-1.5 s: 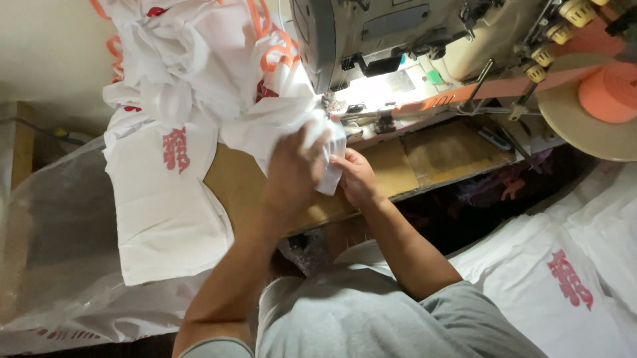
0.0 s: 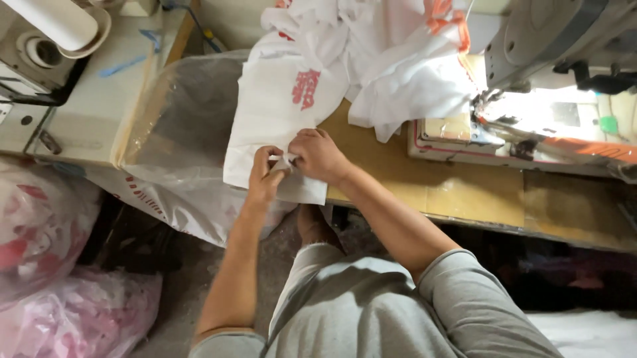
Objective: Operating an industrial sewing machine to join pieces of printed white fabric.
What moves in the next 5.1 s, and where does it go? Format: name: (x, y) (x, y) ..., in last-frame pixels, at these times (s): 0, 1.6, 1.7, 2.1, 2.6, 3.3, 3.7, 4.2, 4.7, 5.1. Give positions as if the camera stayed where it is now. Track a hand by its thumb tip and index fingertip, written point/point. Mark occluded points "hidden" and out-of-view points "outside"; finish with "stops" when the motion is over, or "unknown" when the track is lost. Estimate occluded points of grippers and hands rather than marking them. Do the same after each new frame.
white fabric panel with red print: (279, 127) (417, 278) (383, 207) (366, 171) (392, 170) (430, 179) (455, 168) (442, 139) (426, 135) (437, 134)
left hand: (285, 172)/(279, 153) (319, 233)/(343, 221) (338, 147)/(350, 137) (458, 157)/(474, 132) (470, 143)/(481, 137) (470, 142)/(482, 131) (404, 187)/(423, 179) (454, 129)/(465, 124) (467, 156)/(477, 140) (436, 118)/(455, 100)
right hand: (295, 159)/(297, 156) (588, 246)/(596, 230) (502, 158)/(506, 151) (450, 158)/(444, 163) (449, 154)/(455, 154) (459, 174)/(456, 183) (481, 164)/(481, 171) (448, 153)/(454, 150) (467, 146)/(461, 149) (449, 151)/(439, 149)

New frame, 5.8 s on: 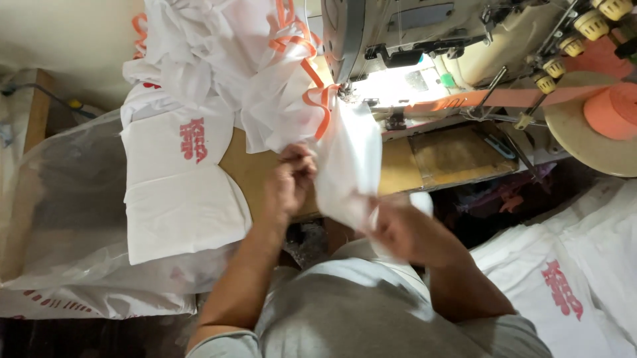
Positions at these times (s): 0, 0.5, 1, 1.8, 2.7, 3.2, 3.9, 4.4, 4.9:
white fabric panel with red print: (333, 149) (326, 157) (294, 165) (315, 162) (327, 146) (297, 113) (271, 80) (243, 31) (239, 66)
left hand: (307, 161)/(305, 154) (311, 186)/(313, 175) (302, 138)/(315, 119) (347, 138)/(353, 127) (298, 184)/(316, 172) (337, 142)/(343, 126) (284, 94)/(287, 76) (217, 31)/(206, 14) (179, 127)/(185, 128)
right hand: (360, 234)/(370, 239) (352, 167)/(361, 154) (343, 153)/(333, 160) (341, 150)/(335, 147) (367, 161)/(366, 161) (343, 148)/(342, 150) (351, 167)/(351, 168) (343, 165)/(342, 169) (341, 167)/(342, 171)

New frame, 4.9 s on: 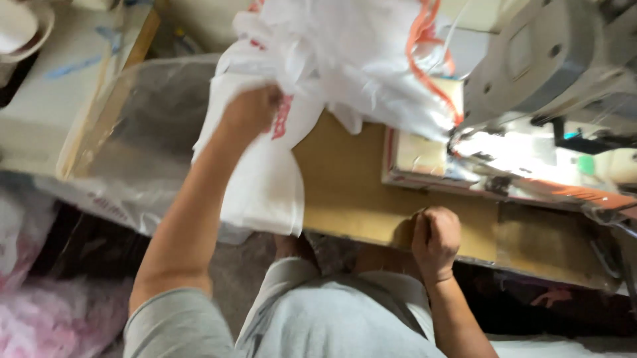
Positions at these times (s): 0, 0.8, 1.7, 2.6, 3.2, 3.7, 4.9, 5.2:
white fabric panel with red print: (259, 159) (243, 159) (267, 129) (457, 320) (539, 350) (390, 204) (353, 193) (368, 198)
white fabric panel with red print: hidden hidden (246, 205) (252, 205) (262, 141) (243, 138) stops
left hand: (275, 102)/(279, 103) (246, 211)/(240, 201) (206, 171)/(218, 152) (314, 301)/(334, 293) (283, 144)/(285, 122) (324, 170)/(332, 138) (445, 198)/(455, 172) (434, 178)/(448, 169)
right hand: (425, 214)/(423, 218) (272, 215)/(267, 213) (342, 133)/(343, 111) (601, 303)/(596, 322) (566, 230)/(563, 226) (520, 144)/(526, 145) (426, 198)/(424, 203) (435, 185)/(432, 187)

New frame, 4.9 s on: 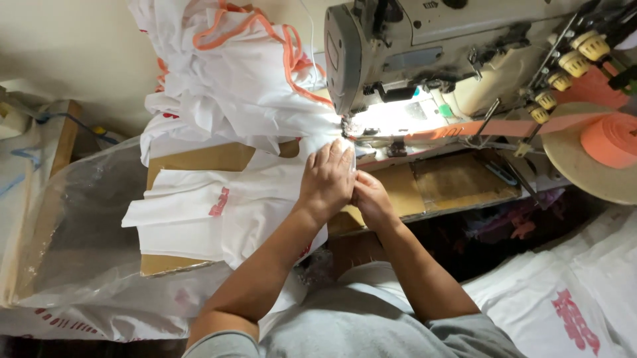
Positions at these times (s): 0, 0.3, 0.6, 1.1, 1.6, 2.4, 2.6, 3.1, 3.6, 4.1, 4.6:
white fabric panel with red print: (289, 199) (304, 199) (318, 203) (332, 192) (331, 198) (320, 195) (303, 185) (307, 178) (301, 169) (317, 170) (315, 157)
left hand: (353, 170)/(350, 147) (338, 158)/(344, 147) (347, 160)/(354, 147) (313, 230)/(321, 226) (314, 237)/(324, 227) (289, 170)/(300, 172) (332, 165)/(333, 149) (335, 145)/(322, 120) (344, 166)/(348, 146) (326, 129)/(320, 110) (303, 186)/(314, 182)
right hand: (345, 178)/(346, 182) (350, 166)/(349, 169) (346, 185)/(348, 187) (365, 195)/(356, 196) (344, 186)/(341, 179) (357, 179)/(357, 175) (335, 174)/(337, 172) (355, 166)/(348, 172) (340, 178)/(339, 179) (351, 173)/(349, 180) (364, 167)/(365, 171)

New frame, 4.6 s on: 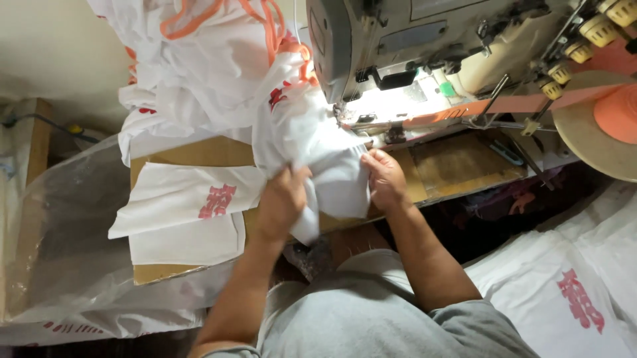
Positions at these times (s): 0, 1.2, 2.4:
white fabric panel with red print: (309, 149) (279, 116) (278, 120)
left hand: (298, 179)/(309, 174) (259, 133)/(255, 112) (195, 259)/(197, 255)
right hand: (361, 154)/(363, 159) (367, 173)/(365, 177) (216, 261)/(204, 237)

